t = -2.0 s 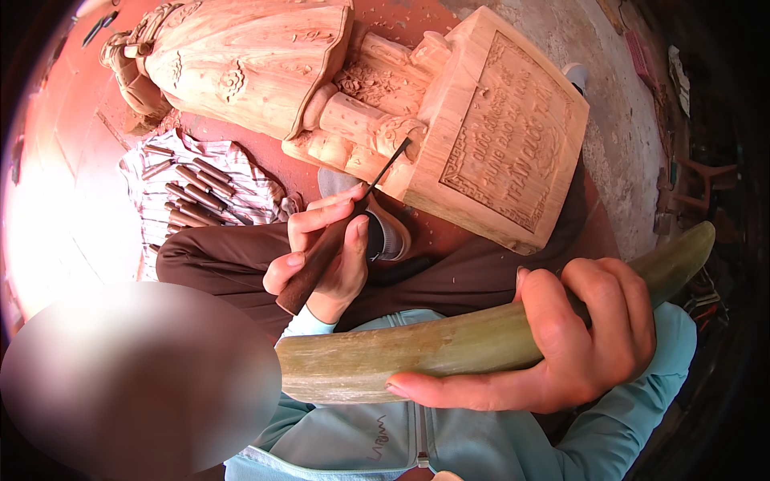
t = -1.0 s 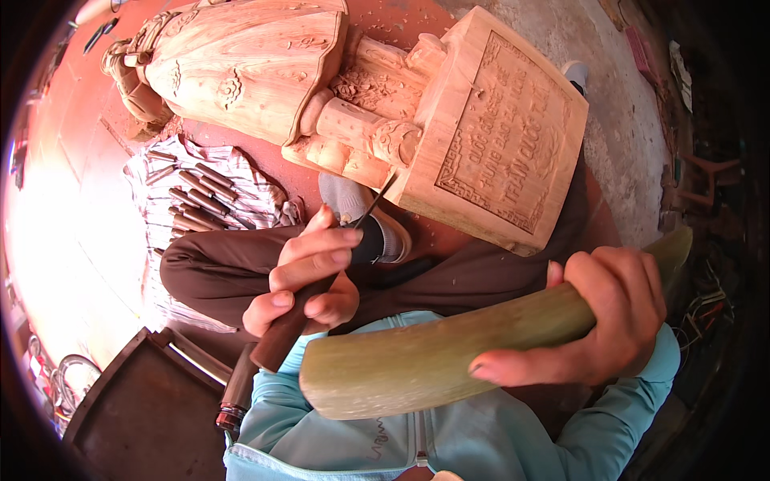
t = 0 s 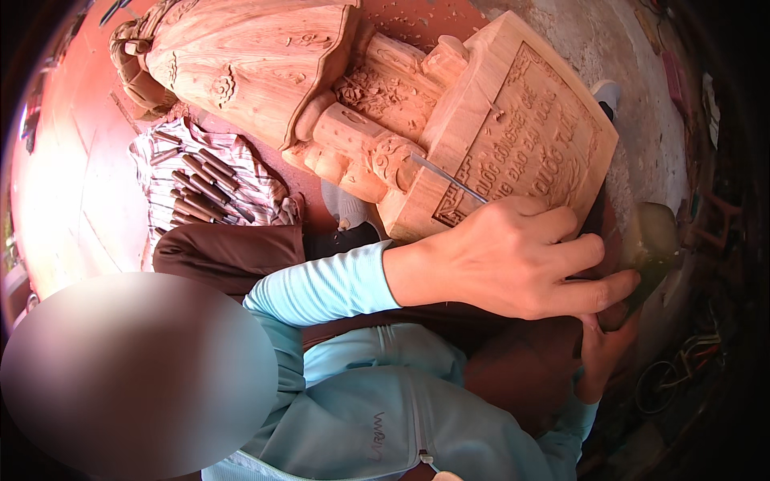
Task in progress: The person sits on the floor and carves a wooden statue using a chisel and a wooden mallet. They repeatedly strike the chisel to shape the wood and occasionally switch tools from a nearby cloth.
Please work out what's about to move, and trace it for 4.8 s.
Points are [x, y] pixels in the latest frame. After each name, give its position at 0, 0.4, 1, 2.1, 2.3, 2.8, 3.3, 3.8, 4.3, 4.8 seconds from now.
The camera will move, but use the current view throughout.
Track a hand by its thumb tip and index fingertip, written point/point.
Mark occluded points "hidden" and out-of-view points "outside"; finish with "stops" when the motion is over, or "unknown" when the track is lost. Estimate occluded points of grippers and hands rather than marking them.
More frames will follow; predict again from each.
long green wooden mallet: [638, 274] [638, 274] [636, 282] [687, 341] [632, 298] [586, 268] [555, 234] [567, 222] [565, 162] [562, 177]
narrow chisel with wooden handle: [499, 210] [505, 217] [497, 201] [528, 268] [423, 280] [418, 292] [85, 339] [201, 249] hidden hidden
left hand: [581, 298]/[612, 275] [579, 292]/[605, 273] [570, 252]/[606, 245] [582, 313]/[607, 261] [499, 286]/[495, 247] [452, 309]/[453, 271] [94, 319]/[84, 315] [208, 244]/[191, 240] [204, 247]/[205, 249] [232, 223]/[231, 231]
right hand: [587, 303]/[622, 275] [588, 300]/[612, 277] [588, 300]/[610, 279] [619, 297]/[633, 289] [590, 295]/[605, 284] [551, 284]/[571, 266] [543, 210]/[548, 190] [553, 193]/[555, 176] [561, 204]/[554, 176] [556, 245]/[551, 219]

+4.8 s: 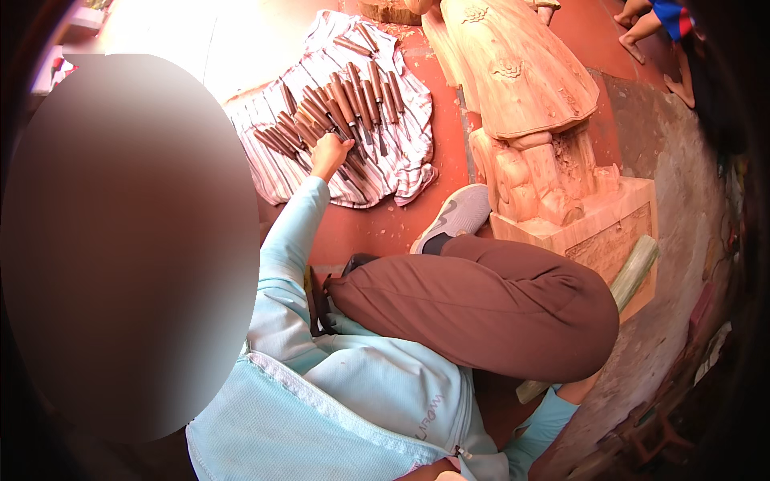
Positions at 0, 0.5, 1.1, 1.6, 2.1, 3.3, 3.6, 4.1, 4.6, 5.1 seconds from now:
long green wooden mallet: [626, 284] [626, 289] [619, 293] [610, 301] [609, 301] [716, 234] [714, 231] [712, 224] [708, 217] [712, 231]
wide flat chisel with wooden handle: hidden hidden [352, 125] [349, 124] [555, 105] [612, 177] [594, 163] [598, 166] [591, 152] [600, 161]
left hand: [349, 142]/[339, 147] [339, 145]/[329, 141] [360, 121]/[356, 123] [355, 108]/[360, 112] [562, 86]/[561, 78] [644, 137]/[647, 141] [639, 132]/[643, 136] [641, 130]/[642, 130] [624, 116]/[630, 114] [632, 130]/[638, 118]
right hand: [602, 321]/[601, 308] [602, 315]/[597, 308] [600, 312]/[597, 308] [597, 301]/[600, 296] [596, 301]/[602, 292] [701, 224]/[707, 160] [703, 208]/[705, 137] [703, 204]/[699, 130] [703, 220]/[702, 146] [711, 238]/[705, 157]

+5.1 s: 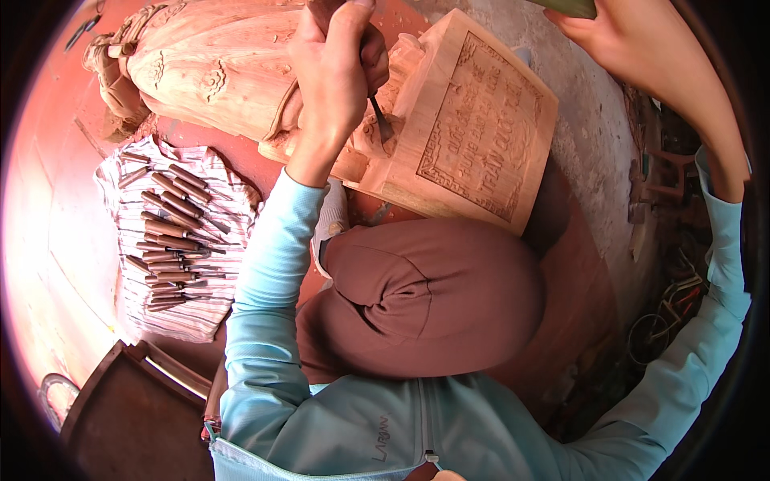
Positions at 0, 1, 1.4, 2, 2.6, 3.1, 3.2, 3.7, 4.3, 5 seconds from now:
long green wooden mallet: [570, 7] outside [270, 5] [266, 4] [386, 31] [593, 11] outside outside outside [401, 59]
wide flat chisel with wooden handle: [355, 66] [340, 84] [322, 93] [302, 123] [358, 99] [372, 69] [333, 76] [323, 90] [328, 110] [319, 161]
left hand: outside [325, 17]/outside [315, 28]/outside [291, 70]/[271, 34] [324, 26]/[343, 54] [366, 7]/outside [345, 13]/outside [323, 28]/[326, 5] [297, 60]/[319, 39] [243, 131]/[296, 144]

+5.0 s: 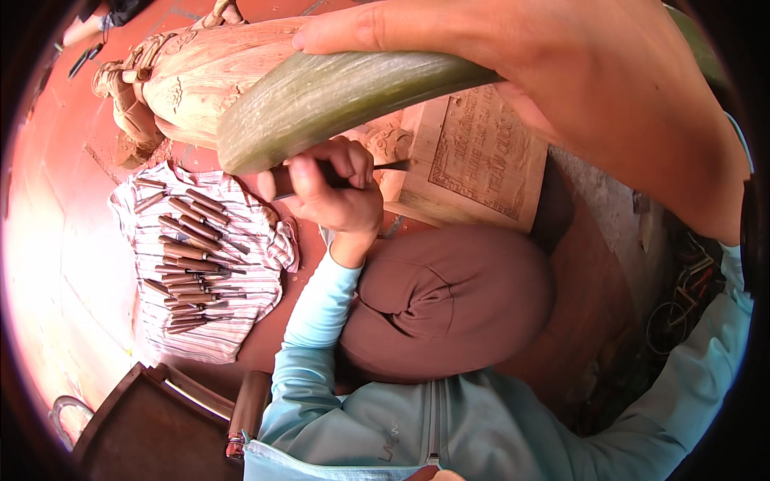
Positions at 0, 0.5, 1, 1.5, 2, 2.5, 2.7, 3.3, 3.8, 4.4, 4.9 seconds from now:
long green wooden mallet: [403, 79] [359, 27] [407, 24] [421, 37] [561, 27] [443, 14] [538, 26] [427, 1] [318, 5] [432, 10] [429, 11]
wide flat chisel with wooden handle: [337, 174] [344, 134] [351, 126] [354, 134] [348, 122] [381, 102] [333, 109] [332, 109] [349, 103] [354, 108] [368, 101]
left hand: [266, 151]/[315, 161] [316, 91]/[312, 73] [320, 85]/[303, 58] [297, 100]/[304, 81] [324, 74]/[314, 57] [334, 60]/[326, 43] [294, 63]/[288, 47] [335, 54]/[316, 34] [346, 47]/[340, 45] [321, 56]/[312, 42] [329, 54]/[317, 41]
right hand: [531, 66]/outside [537, 66]/outside [540, 50]/outside [547, 53]/outside [552, 58]/outside [567, 49]/outside [550, 47]/outside [535, 33]/outside [535, 17]/outside [548, 52]/outside [534, 44]/outside

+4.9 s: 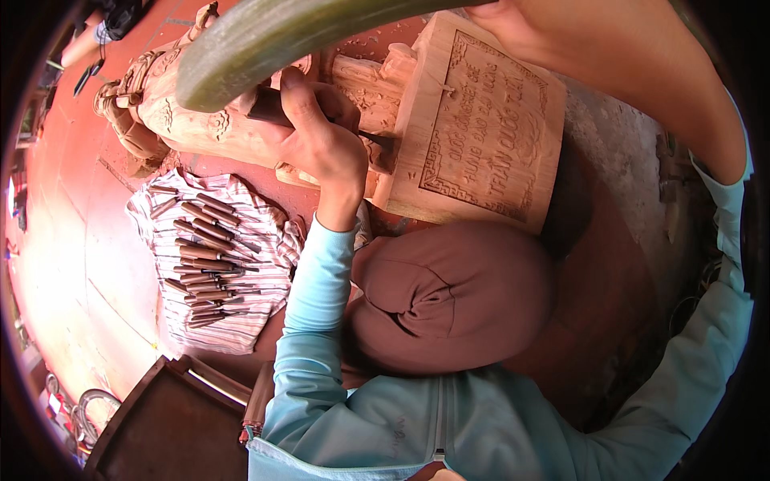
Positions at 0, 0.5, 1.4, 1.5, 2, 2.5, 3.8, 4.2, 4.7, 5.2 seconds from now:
long green wooden mallet: [349, 14] [315, 13] [123, 55] [342, 18] [353, 34] [645, 157] [660, 233] [720, 194] [669, 160] [705, 148]
wide flat chisel with wooden handle: [320, 120] [306, 123] [290, 139] [316, 131] [258, 179] [445, 193] [433, 192] [438, 171] [444, 168] [426, 133]
left hand: [265, 82]/[259, 66] [276, 75]/[274, 67] [275, 90]/[265, 61] [287, 89]/[274, 63] [201, 172]/[211, 136] [523, 204]/[482, 206] [494, 211]/[468, 204] [501, 187]/[475, 160] [514, 184]/[488, 172] [495, 135]/[448, 107]
right hand: [495, 24]/outside [481, 21]/outside [493, 54]/outside [504, 58]/outside [493, 61]/outside [585, 188]/[591, 170] [618, 167]/[629, 173] [632, 152]/[639, 140] [640, 150]/[649, 138] [631, 120]/[664, 63]

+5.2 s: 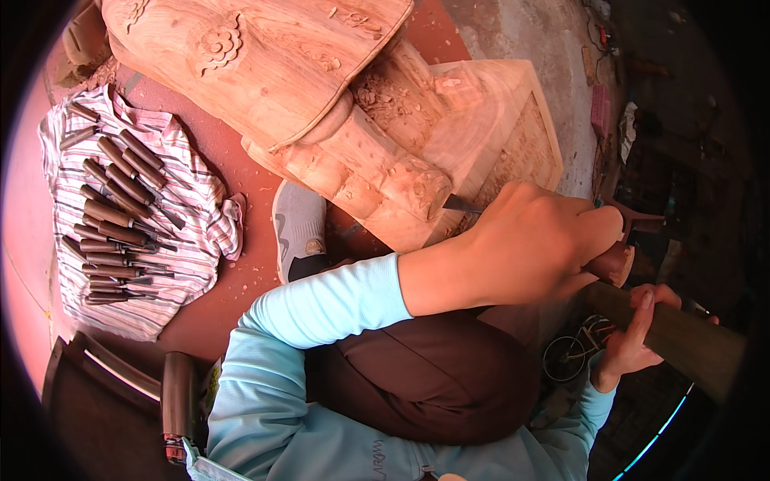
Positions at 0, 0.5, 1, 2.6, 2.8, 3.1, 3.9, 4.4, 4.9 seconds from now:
long green wooden mallet: [674, 334] [657, 295] [657, 278] [529, 217] [530, 216] [530, 215] [530, 215] [540, 220] [578, 210]
wide flat chisel with wooden handle: [535, 231] [529, 253] [536, 231] [345, 273] [346, 263] [333, 271] [356, 276] [523, 204] [495, 129]
left hand: [589, 276]/[586, 244] [576, 298]/[575, 279] [578, 266]/[589, 242] [396, 267]/[395, 242] [390, 261]/[395, 230] [377, 265]/[386, 241] [371, 276]/[372, 254] [578, 230]/[579, 202] [563, 113]/[531, 99]
right hand: [644, 288]/[686, 279] [621, 284]/[635, 276] [634, 279]/[652, 272] [515, 225]/[516, 196] [516, 224]/[516, 198] [517, 223]/[516, 202] [517, 225]/[515, 200] [530, 219]/[531, 192] [562, 215]/[569, 179]

